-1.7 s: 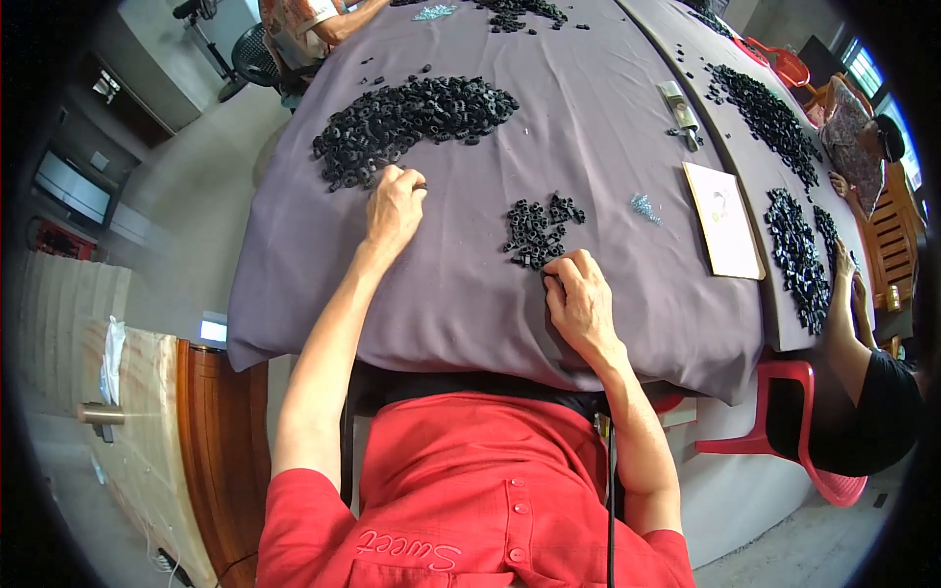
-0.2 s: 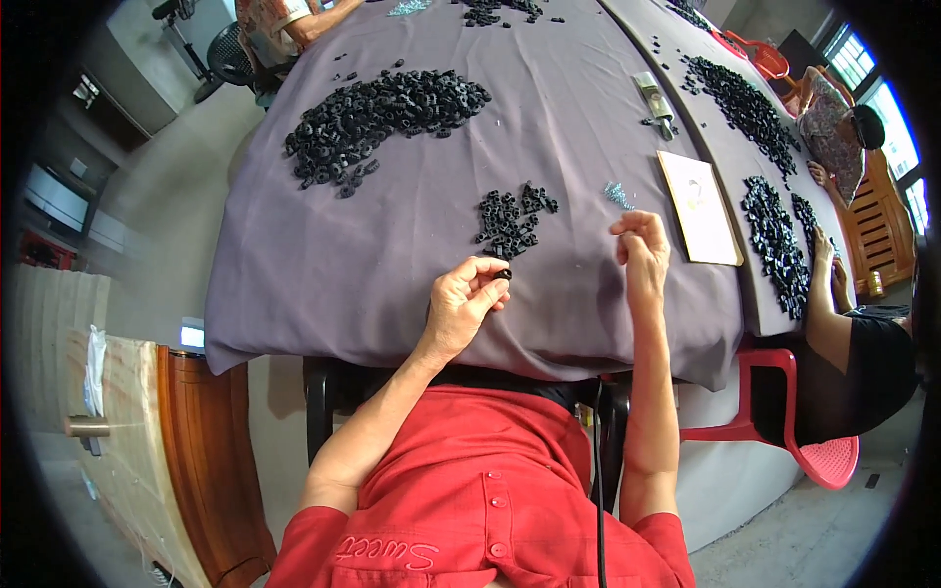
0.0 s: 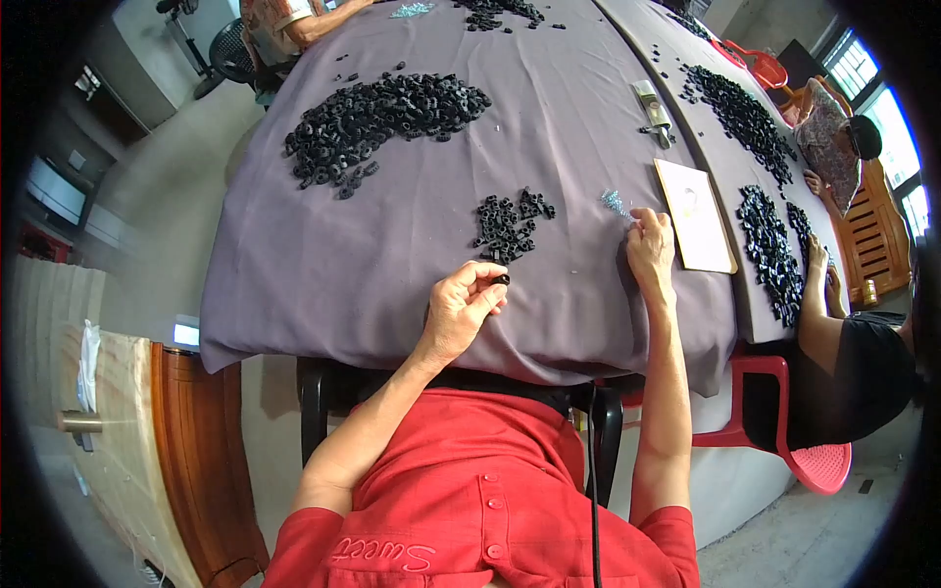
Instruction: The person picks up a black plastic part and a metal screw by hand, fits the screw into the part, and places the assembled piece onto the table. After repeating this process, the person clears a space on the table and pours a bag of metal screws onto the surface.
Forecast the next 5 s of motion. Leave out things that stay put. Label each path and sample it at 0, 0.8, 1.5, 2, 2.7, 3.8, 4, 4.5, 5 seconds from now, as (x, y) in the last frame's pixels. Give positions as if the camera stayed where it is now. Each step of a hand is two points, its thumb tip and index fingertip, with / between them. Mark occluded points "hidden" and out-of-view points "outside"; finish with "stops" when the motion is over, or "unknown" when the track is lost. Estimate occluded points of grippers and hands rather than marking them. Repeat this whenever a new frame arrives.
right hand: (637, 225)/(634, 214) (613, 213)/(617, 212) (520, 271)/(521, 269) (512, 286)/(517, 283) (503, 289)/(520, 288) (510, 287)/(506, 272) stops

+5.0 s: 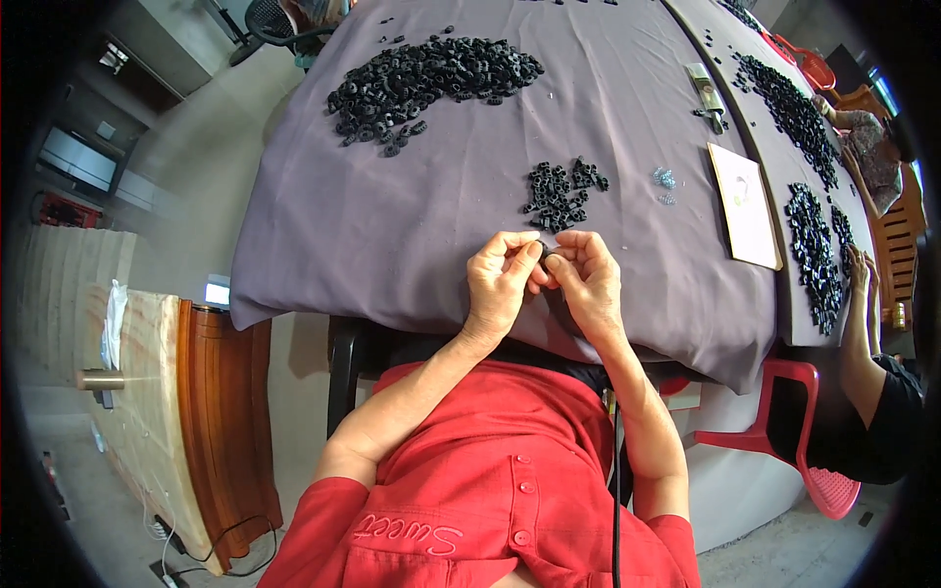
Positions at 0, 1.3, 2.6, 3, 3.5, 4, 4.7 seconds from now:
right hand: (554, 255)/(560, 244) (552, 259)/(555, 267) (544, 263)/(550, 273) (540, 266)/(549, 275) (535, 280)/(542, 242) (534, 277)/(545, 249) (667, 212)/(668, 207)

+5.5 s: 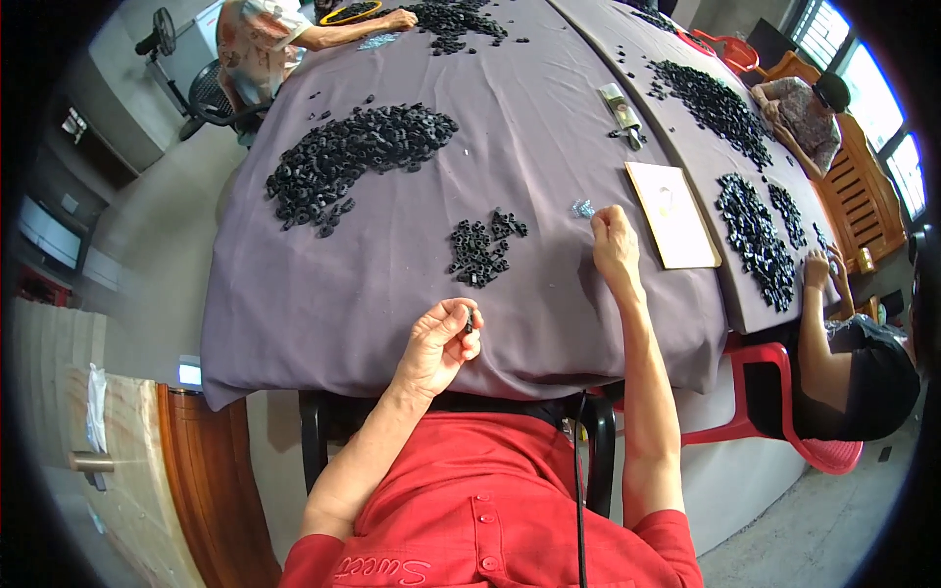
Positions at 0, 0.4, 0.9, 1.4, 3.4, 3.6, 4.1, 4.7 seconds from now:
black oval plastic part: hidden hidden hidden hidden (451, 286) (447, 289) (456, 305) (446, 302)
left hand: (460, 308)/(470, 306) (347, 344)/(353, 338) (309, 411)/(303, 401) (300, 401)/(293, 396) (439, 291)/(441, 274) (437, 293)/(438, 278) (450, 310)/(450, 291) (433, 297)/(437, 288)
right hand: (594, 220)/(597, 220) (554, 259)/(556, 259) (560, 255)/(561, 252) (560, 254)/(557, 256) (490, 296)/(488, 290) (485, 298)/(484, 289) (481, 308)/(484, 300) (472, 316)/(474, 309)

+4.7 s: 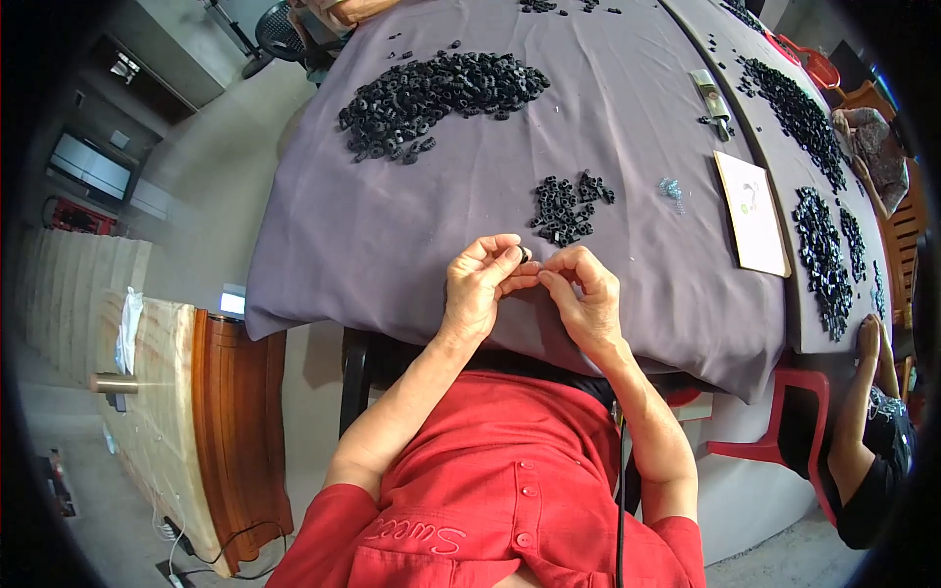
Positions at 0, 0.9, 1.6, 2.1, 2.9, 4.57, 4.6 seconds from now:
left hand: (511, 247)/(516, 238) (529, 258)/(531, 257) (514, 243)/(517, 248) (515, 243)/(518, 244) (521, 254)/(527, 247) (520, 267)/(523, 260) (518, 266)/(521, 259)
right hand: (548, 273)/(552, 266) (539, 278)/(559, 261) (596, 231)/(602, 225) (542, 267)/(542, 257) (539, 265)/(543, 264) (534, 280)/(541, 291) (532, 280)/(540, 292)

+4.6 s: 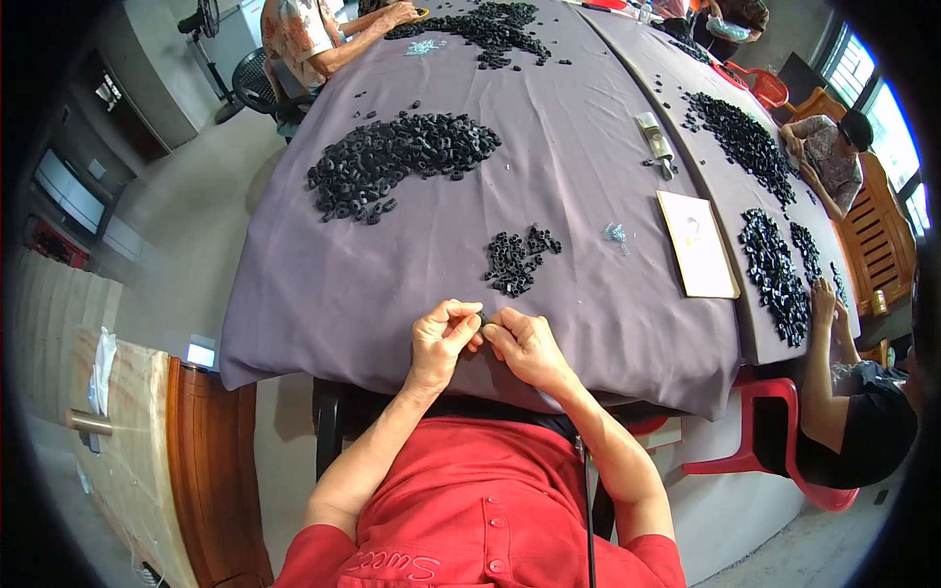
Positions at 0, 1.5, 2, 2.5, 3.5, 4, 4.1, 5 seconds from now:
black oval plastic part: (482, 318) hidden (422, 320) hidden hidden hidden hidden hidden
left hand: (476, 316)/(478, 310) (487, 320)/(486, 295) (416, 310)/(427, 307) (299, 404)/(298, 400) (383, 266)/(384, 256) (399, 209)/(392, 204) (399, 213)/(394, 206) (446, 255)/(439, 248)
right hand: (490, 329)/(498, 339) (479, 341)/(483, 315) (485, 332)/(493, 298) (500, 321)/(497, 300) (509, 322)/(506, 318) stops

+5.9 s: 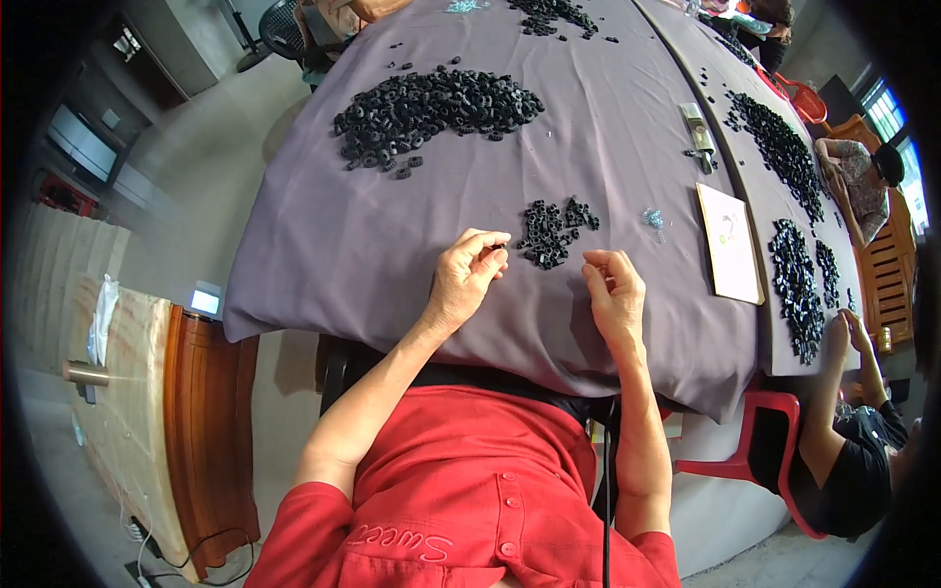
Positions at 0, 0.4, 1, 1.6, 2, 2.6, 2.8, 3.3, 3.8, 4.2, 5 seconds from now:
black oval plastic part: (498, 247) (504, 253) (530, 261) (534, 267) (533, 264) (533, 266) (534, 268) (544, 266) (540, 276) stops
left hand: (501, 251)/(508, 240) (510, 256)/(514, 244) (521, 252)/(532, 246) (528, 257)/(537, 256) (529, 263)/(535, 258) (534, 271)/(538, 262) (532, 268)/(536, 264) (536, 263)/(544, 263) (537, 267)/(544, 265) (531, 273)/(546, 264) (529, 271)/(542, 263)
right hand: (588, 267)/(588, 260) (563, 264)/(564, 258) (575, 261)/(578, 252) (570, 261)/(569, 247) (606, 255)/(612, 238) (654, 241)/(656, 238) (573, 271)/(575, 265) (558, 276)/(557, 268) (546, 283)/(548, 275) (550, 285)/(551, 281) (540, 288)/(545, 285)

